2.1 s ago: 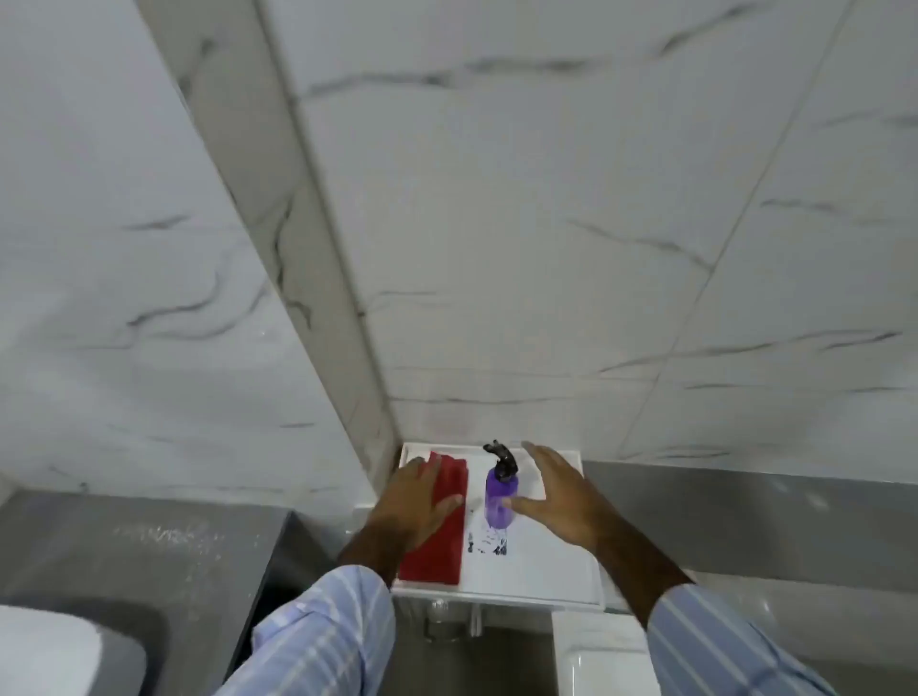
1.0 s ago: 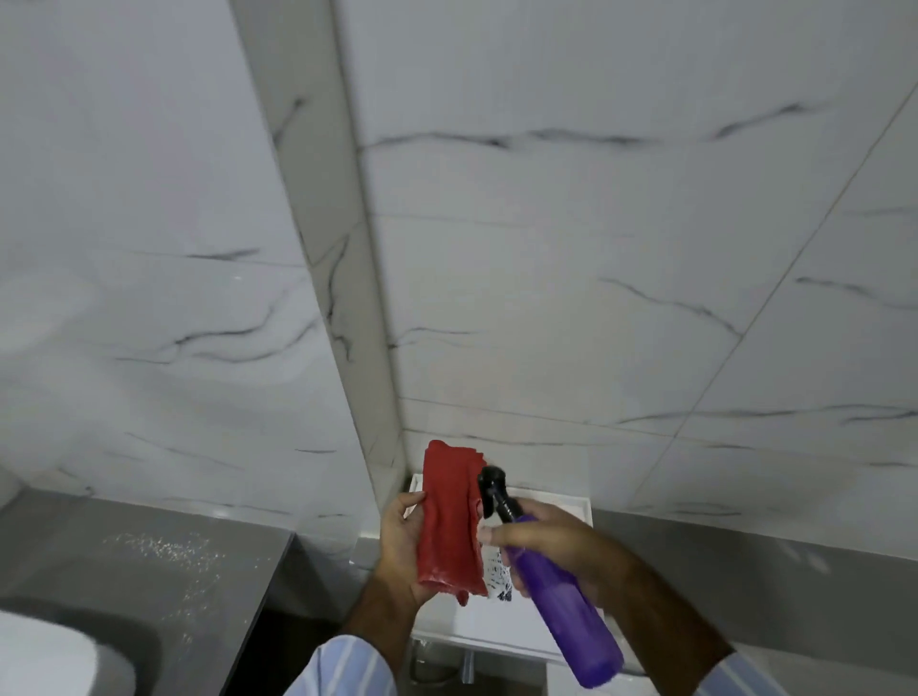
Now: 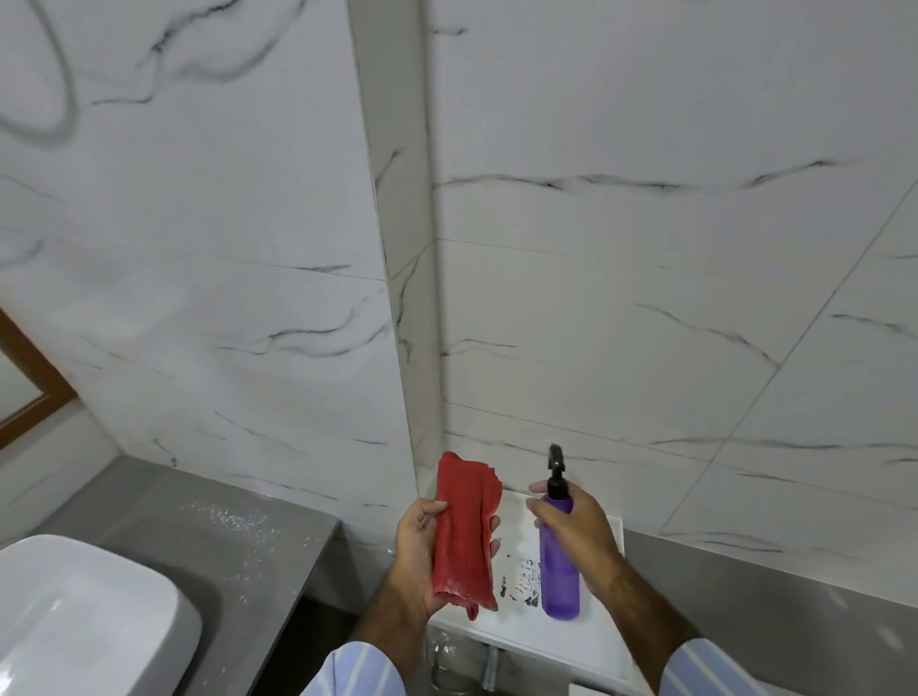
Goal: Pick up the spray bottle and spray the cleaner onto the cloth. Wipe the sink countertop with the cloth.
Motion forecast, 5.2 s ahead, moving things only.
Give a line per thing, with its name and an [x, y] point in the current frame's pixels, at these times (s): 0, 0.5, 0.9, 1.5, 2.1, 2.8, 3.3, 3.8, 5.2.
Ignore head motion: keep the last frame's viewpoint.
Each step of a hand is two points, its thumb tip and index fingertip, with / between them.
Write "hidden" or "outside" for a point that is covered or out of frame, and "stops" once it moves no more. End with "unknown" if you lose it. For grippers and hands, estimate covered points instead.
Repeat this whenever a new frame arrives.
red cloth: [466, 531] [455, 563] [436, 578] [230, 534] [174, 495] [144, 540] [189, 517] [172, 510] [242, 598]
left hand: [454, 511]/[487, 513] [446, 546]/[480, 547] [422, 566]/[457, 555] [194, 563]/[221, 554] [133, 494]/[143, 488] [67, 522]/[3, 538] [68, 524]/[3, 538] [73, 532]/outside [77, 533]/[1, 547]
right hand: [530, 503]/[531, 493] [532, 524]/[535, 513] [590, 555]/[593, 613] [265, 491]/[268, 490] [203, 508]/[200, 499] [137, 556]/[132, 532] [182, 528]/[187, 496] [158, 521]/[155, 497] [225, 626]/[214, 591]

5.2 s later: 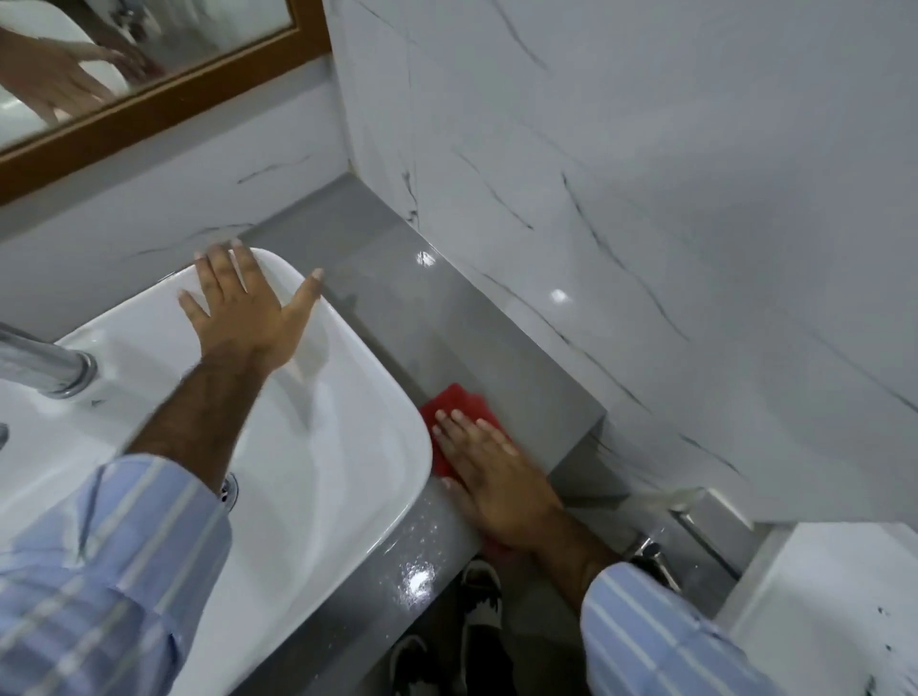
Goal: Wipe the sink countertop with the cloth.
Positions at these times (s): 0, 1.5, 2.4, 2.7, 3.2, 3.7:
red cloth: [470, 452] [310, 675] outside outside outside outside
left hand: [315, 276]/[230, 247] outside outside outside unknown
right hand: [446, 475]/[441, 423] outside/[282, 657] outside/[247, 673] outside outside outside

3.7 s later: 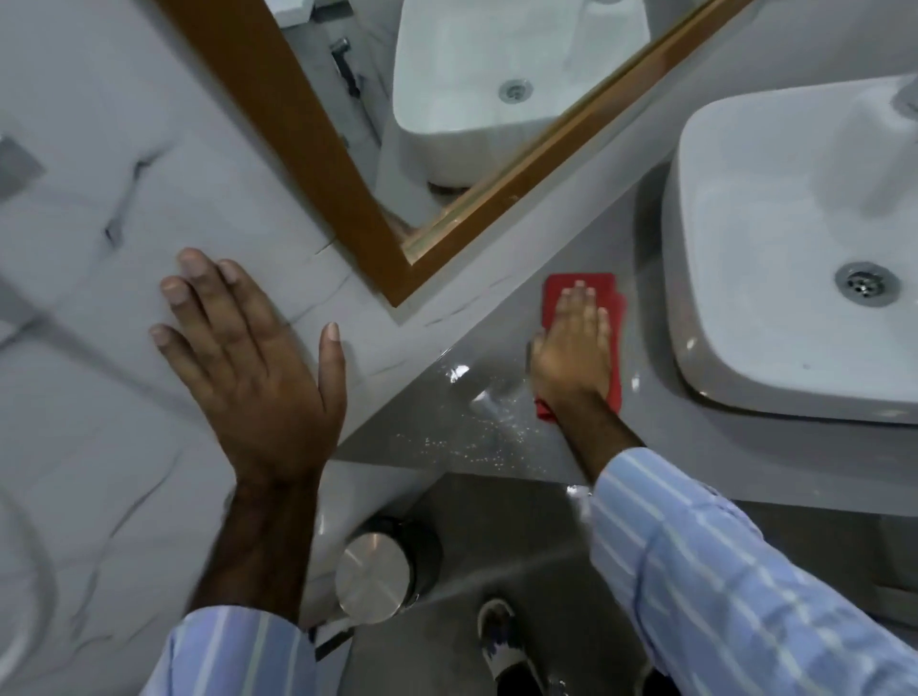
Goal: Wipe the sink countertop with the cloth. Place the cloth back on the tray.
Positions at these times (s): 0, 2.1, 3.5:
red cloth: [579, 342] [663, 447] outside
left hand: [323, 321]/[213, 272] [510, 391]/[471, 337] outside
right hand: [540, 329]/[571, 293] [716, 465]/[729, 496] outside

